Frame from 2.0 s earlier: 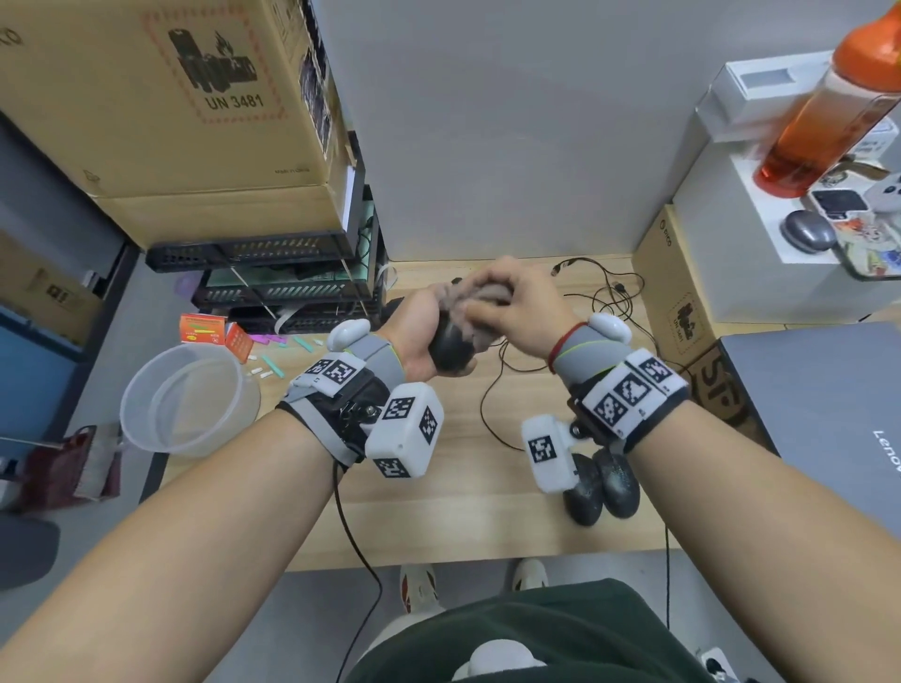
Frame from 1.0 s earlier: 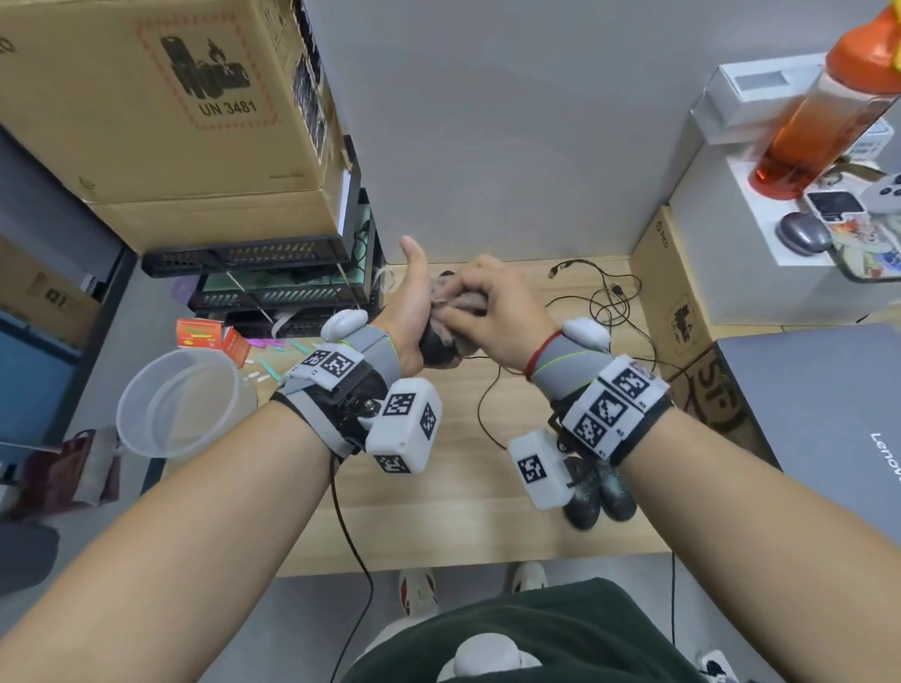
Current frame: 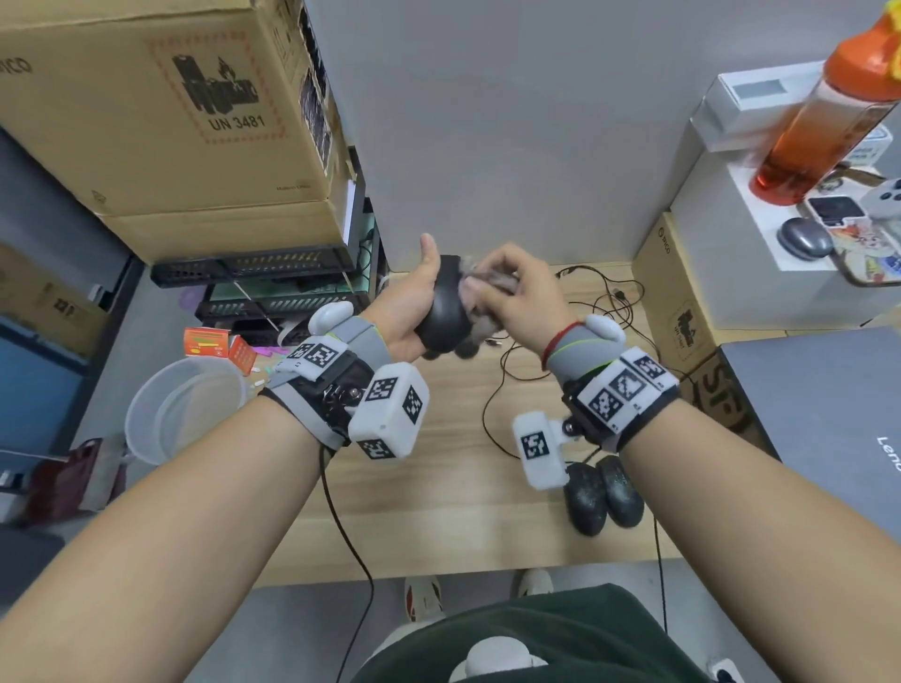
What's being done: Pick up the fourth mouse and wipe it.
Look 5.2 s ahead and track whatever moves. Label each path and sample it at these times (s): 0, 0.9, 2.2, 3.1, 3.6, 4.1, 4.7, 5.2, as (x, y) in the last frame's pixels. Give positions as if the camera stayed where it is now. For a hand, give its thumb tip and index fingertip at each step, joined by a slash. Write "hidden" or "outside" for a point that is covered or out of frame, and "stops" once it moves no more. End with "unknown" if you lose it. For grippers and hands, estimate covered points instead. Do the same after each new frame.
black wired mouse: (445, 306) (442, 307) (449, 316) (463, 301) (442, 240) (478, 252) (491, 304) hidden
small grey-pink cloth: (483, 299) (480, 299) (479, 298) (501, 266) (467, 255) (524, 262) (552, 293) (544, 279)
left hand: (426, 237)/(472, 298) (430, 255)/(455, 284) (430, 229)/(483, 301) (439, 211)/(487, 281) (426, 172)/(479, 240) (495, 165)/(516, 241) (533, 244)/(533, 273) (540, 266)/(519, 285)
right hand: (466, 286)/(480, 280) (464, 284)/(484, 280) (450, 292)/(475, 287) (478, 259)/(502, 253) (444, 275)/(473, 264) (500, 269)/(525, 257) (544, 286)/(539, 274) (540, 279)/(536, 261)

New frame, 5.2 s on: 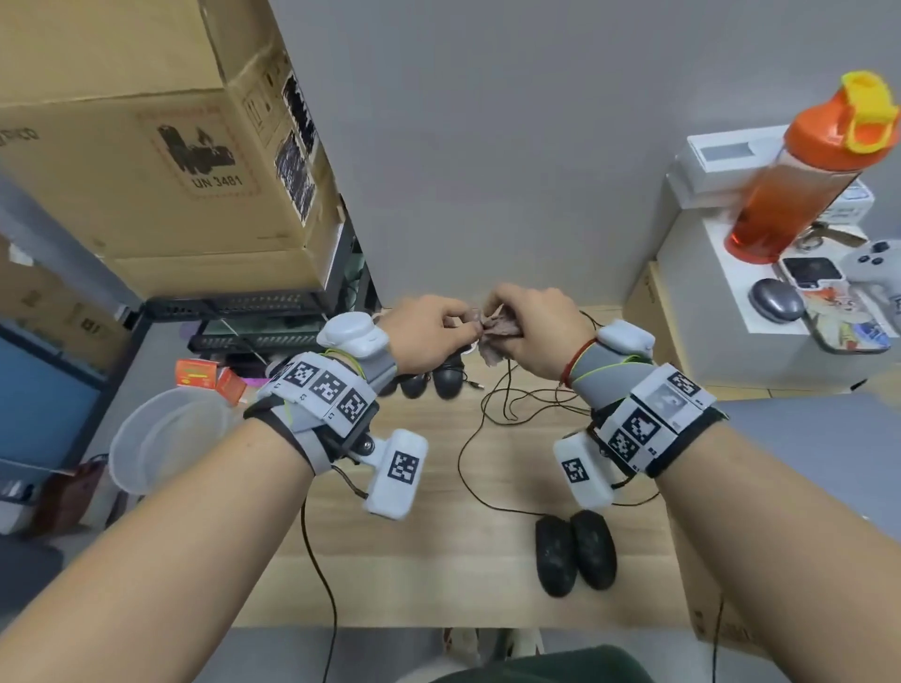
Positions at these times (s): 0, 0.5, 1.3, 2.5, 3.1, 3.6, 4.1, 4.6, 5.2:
black wired mouse: hidden hidden hidden (340, 291) (412, 308) (358, 276) (411, 310) (399, 300) (387, 295)
small grey-pink cloth: (494, 334) (465, 328) (464, 287) (561, 300) (457, 302) (560, 330) (456, 281) (486, 303) (545, 287)
left hand: (485, 322)/(469, 339) (436, 301)/(430, 317) (442, 284)/(430, 297) (370, 253)/(371, 273) (432, 249)/(420, 293) (361, 205)/(386, 243) (431, 231)/(421, 301) (391, 254)/(395, 271) (384, 245)/(385, 280)
right hand: (489, 333)/(487, 316) (450, 331)/(455, 321) (460, 292)/(454, 294) (562, 294)/(572, 310) (459, 296)/(475, 309) (562, 326)/(562, 333) (447, 274)/(463, 289) (488, 299)/(498, 307) (536, 271)/(547, 290)

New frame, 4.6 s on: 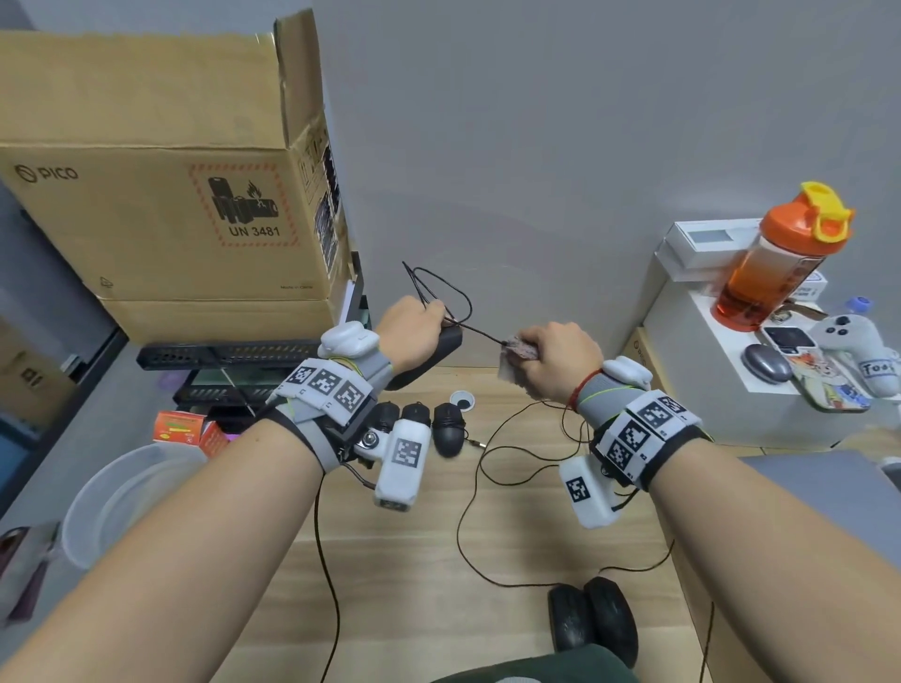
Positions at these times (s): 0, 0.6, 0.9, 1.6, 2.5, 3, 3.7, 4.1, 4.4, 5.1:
black wired mouse: (431, 355) (420, 349) (459, 365) (409, 330) (458, 368) (457, 369) (412, 342) (412, 346) (406, 367) (386, 477)
small grey-pink cloth: (515, 360) (569, 347) (498, 327) (564, 377) (505, 339) (497, 333) (546, 377) (533, 401) (524, 406) (487, 520)
left hand: (428, 309)/(427, 327) (422, 301)/(418, 334) (477, 292)/(459, 356) (395, 282)/(406, 305) (482, 311)/(456, 351) (460, 314)/(449, 348) (394, 293)/(398, 319) (402, 294)/(408, 320) (394, 319)/(393, 350) (379, 430)/(382, 455)
right hand: (517, 356)/(527, 364) (561, 332)/(571, 350) (484, 328)/(508, 341) (564, 368)/(570, 379) (486, 333)/(509, 347) (480, 337)/(501, 341) (540, 377)/(548, 383) (536, 397)/(543, 403) (522, 393)/(536, 409) (482, 526)/(495, 515)

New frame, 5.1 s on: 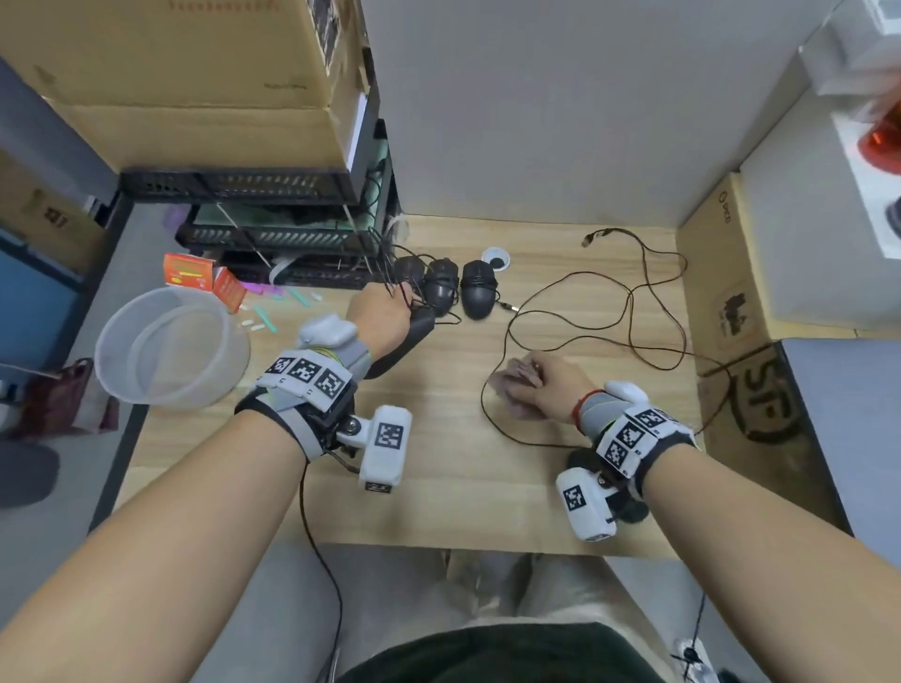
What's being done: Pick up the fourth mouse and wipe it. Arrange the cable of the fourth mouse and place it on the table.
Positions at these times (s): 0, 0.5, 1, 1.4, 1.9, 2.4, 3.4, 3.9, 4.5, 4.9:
black wired mouse: (407, 338) (441, 350) (439, 299) (447, 232) (455, 179) (450, 186) (518, 108) (542, 140) (503, 108) (493, 135)
small grey-pink cloth: (515, 389) (486, 439) stops
left hand: (400, 287)/(403, 314) (450, 290)/(456, 331) (510, 232)/(477, 274) (505, 167)/(505, 203) (496, 58)/(509, 136) (484, 51)/(483, 148) (523, 31)/(551, 77) (580, 41)/(565, 142) (534, 16)/(519, 111) (506, 103)/(509, 126)
right hand: (509, 393)/(523, 383) (515, 319)/(520, 311) (538, 189)/(537, 213) (618, 163)/(575, 90) (546, 143)/(529, 171) (528, 106)/(532, 129) (594, 88)/(573, 118) (529, 186)/(530, 203) (526, 184)/(508, 209) (513, 175)/(538, 187)

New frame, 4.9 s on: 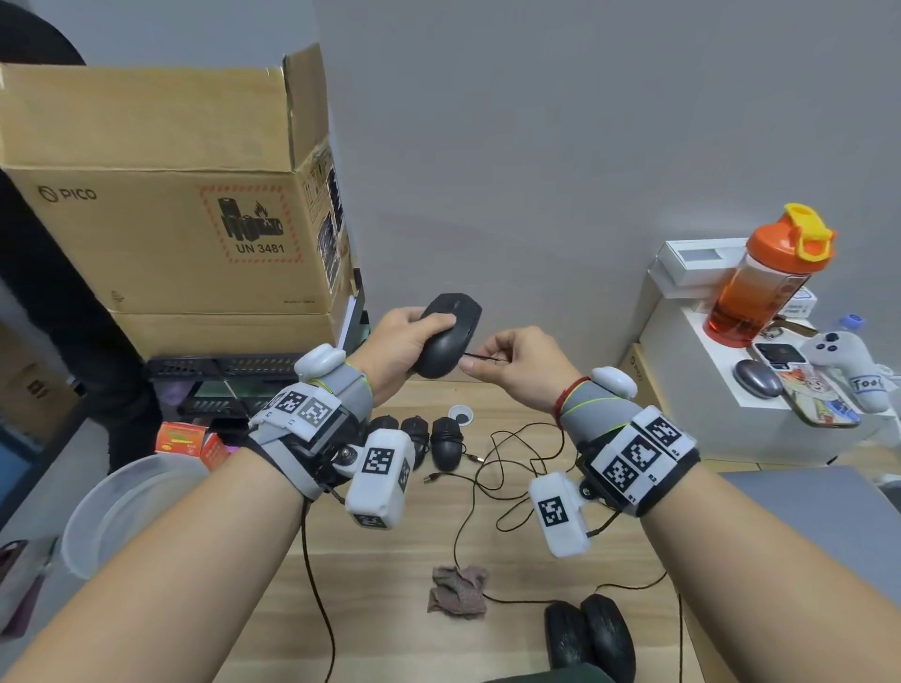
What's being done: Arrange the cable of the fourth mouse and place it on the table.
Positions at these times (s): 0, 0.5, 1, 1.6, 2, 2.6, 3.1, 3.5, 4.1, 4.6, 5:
black wired mouse: (445, 335) (446, 367) (481, 376) (461, 347) (432, 422) (395, 511) (399, 492) (411, 466) (410, 440) (412, 425) (417, 423)
small grey-pink cloth: (458, 591) (458, 591) (458, 591) (458, 591) (458, 591) (445, 581) (427, 464) (419, 448) (425, 423) (423, 409) (433, 405)
left hand: (452, 316)/(455, 330) (463, 378)/(449, 352) (490, 398)/(488, 365) (475, 372)/(472, 336) (439, 441)/(426, 404) (409, 529)/(384, 496) (413, 511)/(387, 471) (433, 480)/(398, 434) (427, 460)/(393, 412) (429, 446)/(396, 399) (433, 445)/(399, 398)
right hand: (461, 360)/(479, 366) (483, 339)/(497, 352) (486, 329)/(496, 340) (504, 322)/(515, 344) (465, 429)/(479, 422) (447, 602)/(453, 572) (438, 478)/(434, 468) (416, 455)/(405, 448) (428, 428)/(414, 438) (424, 412)/(411, 411) (435, 410)/(427, 415)

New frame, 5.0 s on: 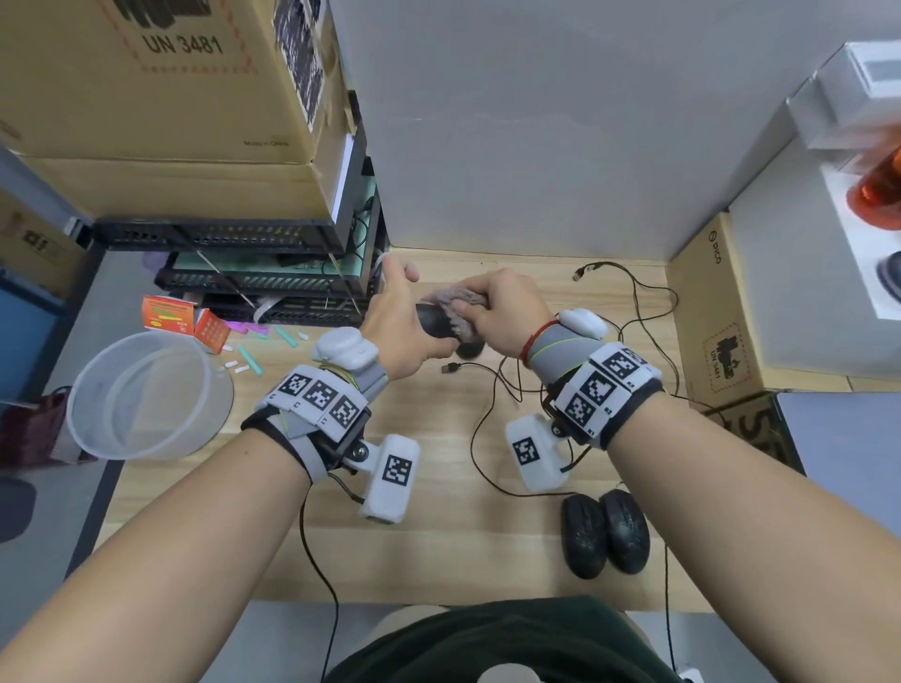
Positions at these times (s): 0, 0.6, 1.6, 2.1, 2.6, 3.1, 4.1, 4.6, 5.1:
black wired mouse: (436, 320) (423, 334) (418, 335) (483, 283) (455, 240) (483, 318) (491, 253) (453, 229) (464, 240)
small grey-pink cloth: (458, 307) (490, 316) (496, 495) stops
left hand: (456, 347)/(413, 288) (444, 337)/(408, 310) (439, 335)/(423, 324) (489, 280)/(488, 253) (457, 213)/(452, 235) (497, 276)/(475, 298) (505, 245)/(496, 211) (461, 226)/(460, 201) (482, 227)/(472, 194)
right hand: (459, 305)/(449, 311) (474, 313)/(485, 313) (488, 300)/(498, 321) (515, 301)/(515, 316) (460, 294)/(453, 316) (498, 228)/(503, 256) (578, 159)/(529, 244) (517, 223)/(512, 260) (502, 261)/(482, 219)

